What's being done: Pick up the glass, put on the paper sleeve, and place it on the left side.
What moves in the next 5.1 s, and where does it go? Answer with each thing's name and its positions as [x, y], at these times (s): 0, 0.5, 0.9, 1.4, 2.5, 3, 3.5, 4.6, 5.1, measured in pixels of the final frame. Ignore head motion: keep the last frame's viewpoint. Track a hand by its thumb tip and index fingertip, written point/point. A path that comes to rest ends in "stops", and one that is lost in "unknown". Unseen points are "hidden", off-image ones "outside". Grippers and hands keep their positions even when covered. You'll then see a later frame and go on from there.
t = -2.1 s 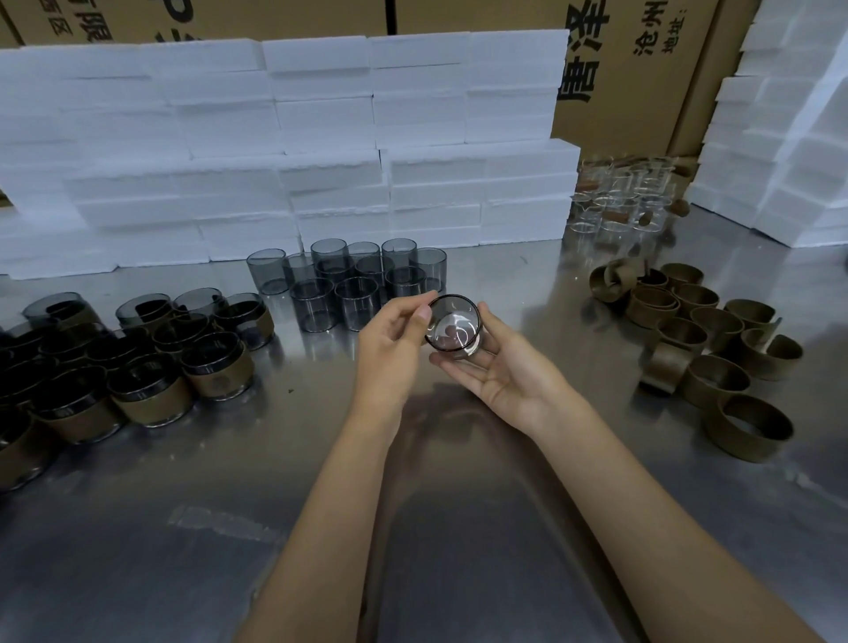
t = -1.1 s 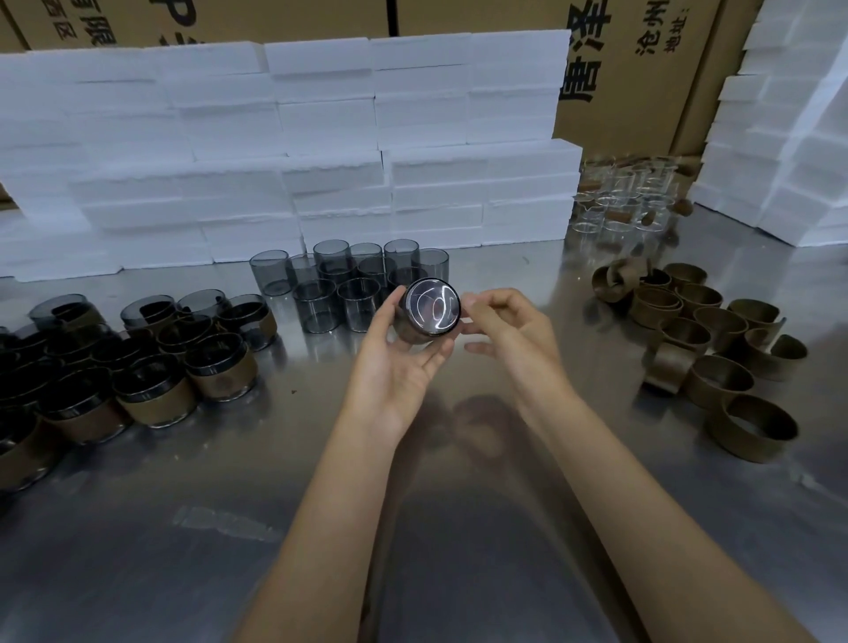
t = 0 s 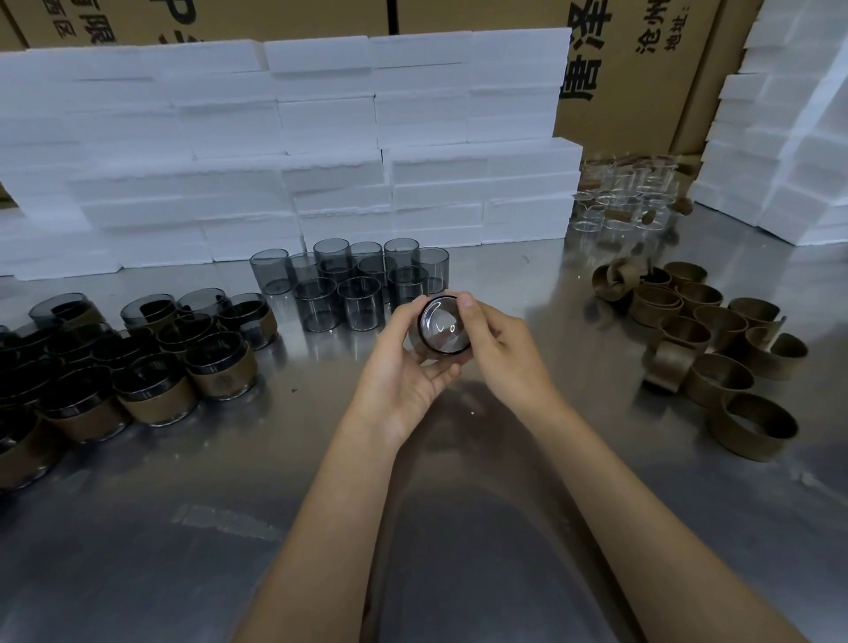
smoky ribbed glass: [441, 326] [428, 329] [436, 330] [432, 335] [428, 319] [432, 322] [446, 318] [440, 352] [445, 361]
brown paper sleeve: [669, 365] [669, 365] [673, 363] [678, 360] [431, 334] [434, 333] [445, 333] [440, 359] [444, 359]
left hand: [434, 300]/[455, 308] [417, 303]/[433, 314] [428, 305]/[435, 312] [427, 308]/[433, 314] [427, 299]/[427, 298] [439, 307]/[431, 306] [444, 298]/[443, 301] [415, 316]/[435, 324] [426, 304]/[435, 322]
right hand: [464, 298]/[439, 306] [533, 301]/[531, 295] [610, 318]/[598, 308] [643, 376]/[679, 328] [422, 278]/[432, 274] [452, 282]/[416, 325] [466, 280]/[440, 316] [468, 295]/[441, 324] [439, 304]/[436, 331]

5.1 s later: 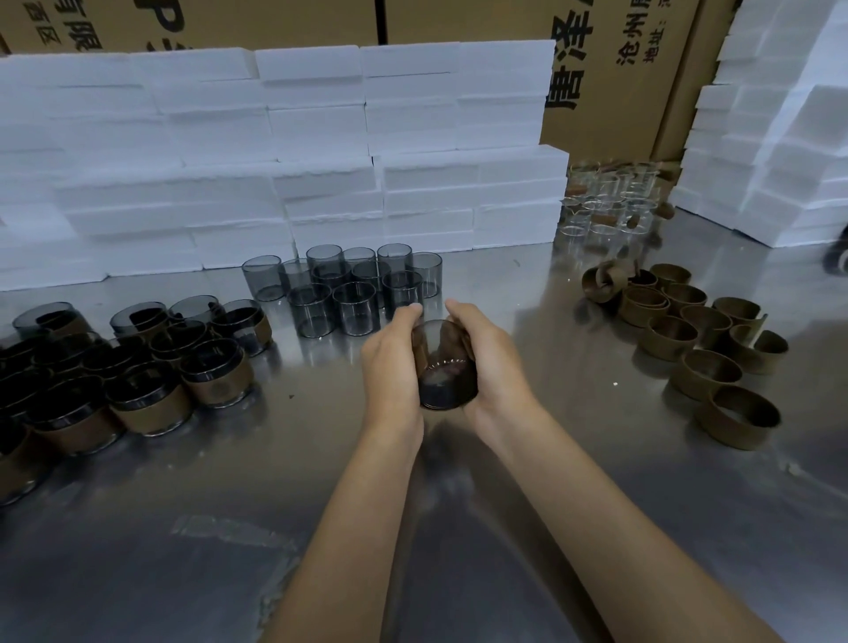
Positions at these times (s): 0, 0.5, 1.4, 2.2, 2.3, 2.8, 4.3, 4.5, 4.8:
smoky ribbed glass: [444, 363] [446, 372] [443, 353] [468, 344] [465, 330] [426, 307] [273, 349] [260, 340] [260, 340]
brown paper sleeve: [445, 361] [447, 363] [437, 354] [468, 345] [465, 335] [426, 307] [275, 360] [265, 351] [265, 351]
left hand: [424, 307]/[433, 325] [423, 302]/[425, 343] [394, 275]/[435, 321] [433, 290]/[465, 312] [470, 305]/[457, 298] [390, 304]/[408, 302] [316, 349]/[303, 313] [348, 351]/[332, 322] [327, 348]/[287, 321]
right hand: [436, 307]/[435, 333] [428, 308]/[436, 341] [452, 307]/[406, 334] [483, 303]/[445, 322] [495, 296]/[445, 318] [454, 317]/[438, 293] [409, 366]/[422, 330] [411, 361]/[424, 330] [418, 353]/[427, 330]

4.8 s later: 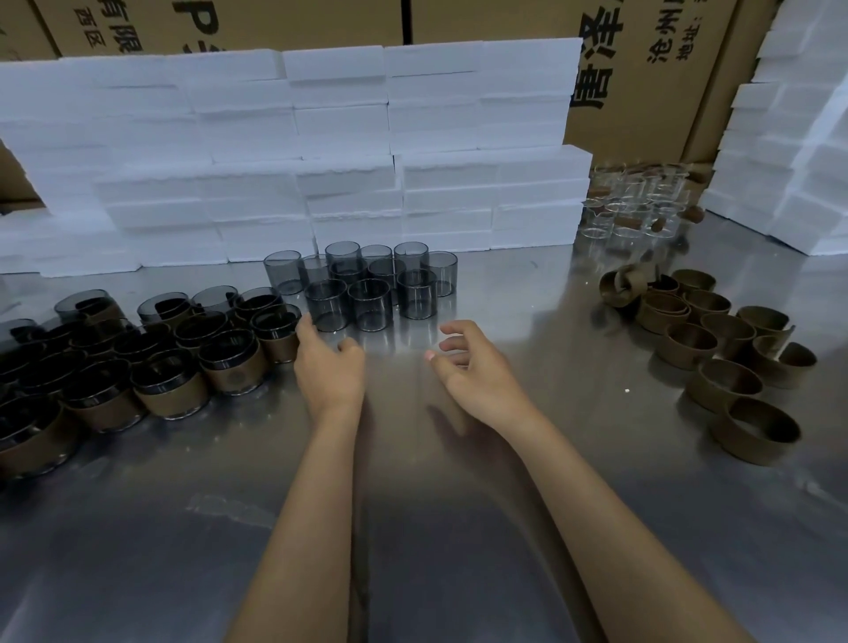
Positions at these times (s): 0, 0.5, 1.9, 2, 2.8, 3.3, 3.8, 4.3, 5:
smoky ribbed glass: [327, 305] [334, 307] [461, 315] [457, 319] [451, 319] [451, 308] [464, 309] [448, 299] [422, 310]
left hand: [341, 341]/[304, 314] [339, 318]/[334, 310] [467, 307]/[456, 316] [464, 309]/[463, 317] [420, 311]/[431, 306] [476, 295]/[475, 302] [447, 294]/[440, 283] [426, 302]/[422, 284] [459, 307]/[409, 299]
right hand: [428, 350]/[438, 329] [427, 349]/[434, 333] [468, 286]/[476, 286] [460, 289]/[471, 289] [489, 299]/[459, 313] [466, 276]/[433, 309] [498, 291]/[462, 302] [480, 291]/[443, 313] [459, 316]/[442, 311]

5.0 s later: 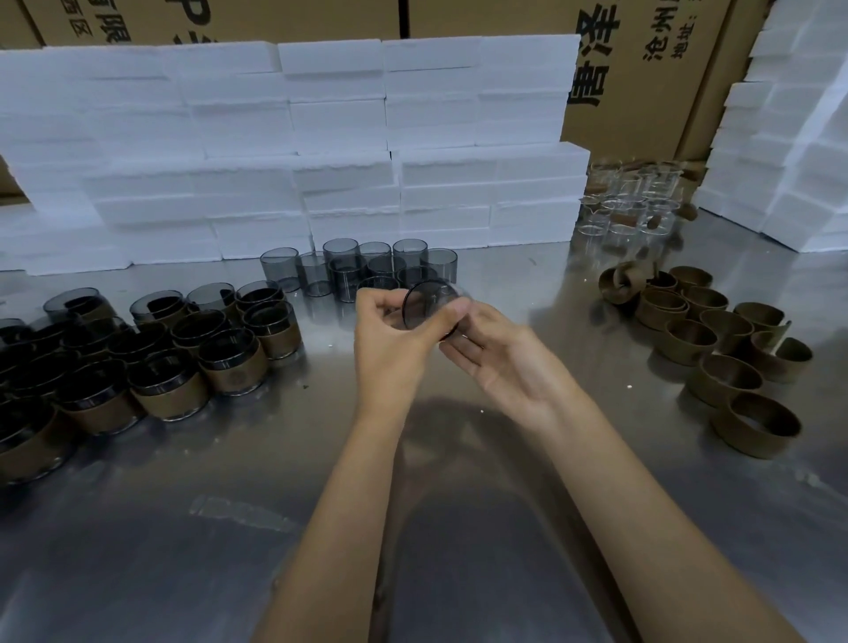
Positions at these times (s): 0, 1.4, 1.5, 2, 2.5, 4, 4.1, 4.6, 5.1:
smoky ribbed glass: [431, 308] [443, 309] [446, 310] [459, 329] [463, 330] [430, 319] [435, 324] [444, 324] [446, 319]
brown paper sleeve: [616, 284] [616, 284] [616, 284] [616, 284] [622, 279] [439, 333] [442, 334] [459, 323] [451, 331]
left hand: [465, 304]/[414, 297] [409, 284]/[432, 286] [430, 285]/[441, 291] [455, 310]/[450, 305] [460, 309]/[455, 301] [441, 296]/[427, 292] [446, 302]/[432, 295] [453, 326]/[438, 299] [438, 289]/[438, 306]
right hand: [464, 314]/[447, 309] [438, 303]/[441, 298] [449, 291]/[441, 305] [493, 299]/[467, 331] [616, 288]/[663, 273] [450, 278]/[422, 301] [450, 279]/[417, 306] [471, 282]/[431, 305] [470, 290]/[458, 314]

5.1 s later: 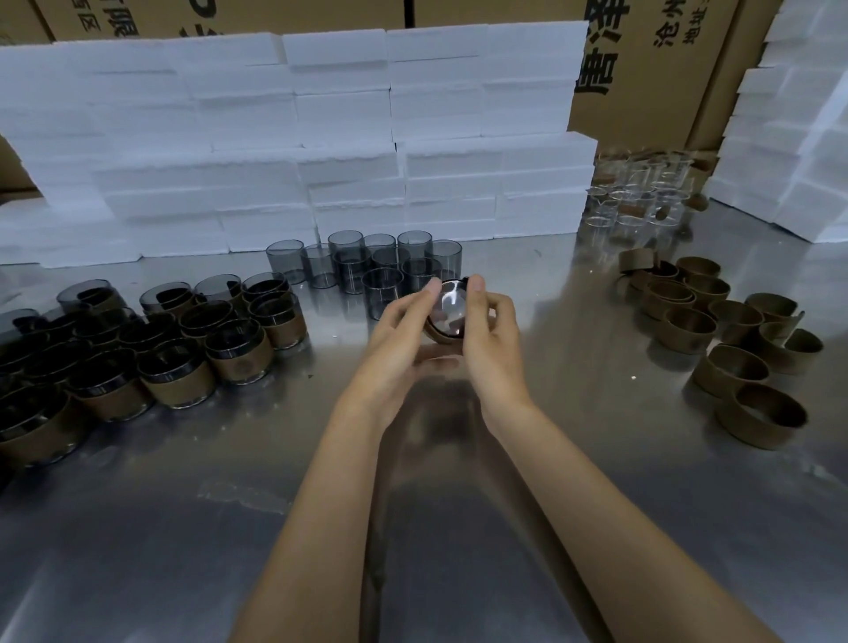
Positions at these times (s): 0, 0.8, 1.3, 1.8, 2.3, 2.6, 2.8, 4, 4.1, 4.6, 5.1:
smoky ribbed glass: [449, 309] [455, 364] [462, 367] [464, 370] [471, 339] [496, 324] [501, 320] [452, 295] [445, 305] [342, 330] [292, 330]
brown paper sleeve: [453, 321] [457, 371] [463, 374] [465, 375] [467, 341] [492, 326] [499, 322] [452, 297] [445, 307] [345, 339] [295, 342]
left hand: [440, 279]/[442, 297] [432, 319]/[436, 337] [439, 313]/[443, 339] [445, 307]/[446, 344] [426, 273]/[454, 304] [449, 312]/[459, 293] [496, 341]/[478, 277] [431, 304]/[423, 287] [446, 306]/[423, 283] [366, 337]/[316, 298] [364, 332]/[344, 305]
right hand: [473, 279]/[461, 304] [457, 314]/[451, 338] [451, 311]/[455, 342] [459, 310]/[473, 330] [466, 302]/[436, 324] [495, 282]/[459, 309] [508, 281]/[472, 303] [464, 302]/[464, 285] [458, 311]/[463, 287] [457, 330]/[444, 328] [464, 331]/[453, 333]

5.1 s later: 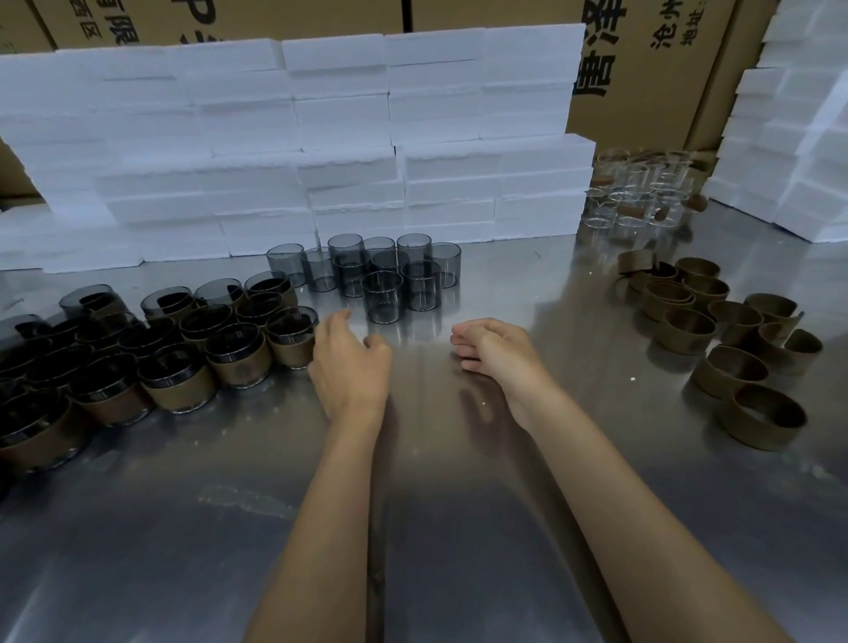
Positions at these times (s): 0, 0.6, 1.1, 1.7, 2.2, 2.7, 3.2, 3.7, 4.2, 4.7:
smoky ribbed glass: [383, 297] [383, 297] [383, 297] [383, 297] [386, 294] [423, 312] [456, 316] [449, 311] [455, 321] [458, 319]
brown paper sleeve: [762, 416] [762, 416] [762, 416] [639, 400] [569, 374] [558, 375] stops
brown paper sleeve: [730, 373] [730, 373] [678, 367] [631, 363] [567, 338] [558, 339] stops
brown paper sleeve: [685, 330] [685, 330] [691, 324] [581, 321] [497, 309] stops
brown paper sleeve: [734, 321] [734, 321] [674, 313] [618, 306] [538, 296] [530, 301] stops
brown paper sleeve: [788, 349] [788, 349] [809, 358] [671, 330] [575, 311] [568, 313] stops
left hand: [363, 335]/[344, 308] [409, 345]/[401, 316] [433, 356]/[438, 332] [434, 355]/[438, 330] [392, 316]/[370, 279] [435, 298]/[392, 287] [448, 301]/[431, 315] [418, 289]/[421, 297] [453, 289]/[470, 311] [431, 298]/[427, 309]
right hand: [463, 334]/[452, 335] [467, 334]/[457, 340] [653, 321]/[661, 307] [597, 321]/[609, 309] [473, 308]/[479, 293] [444, 297]/[449, 309] [476, 278]/[419, 323] [481, 294]/[453, 304] [453, 280]/[419, 313] [488, 292]/[451, 303]

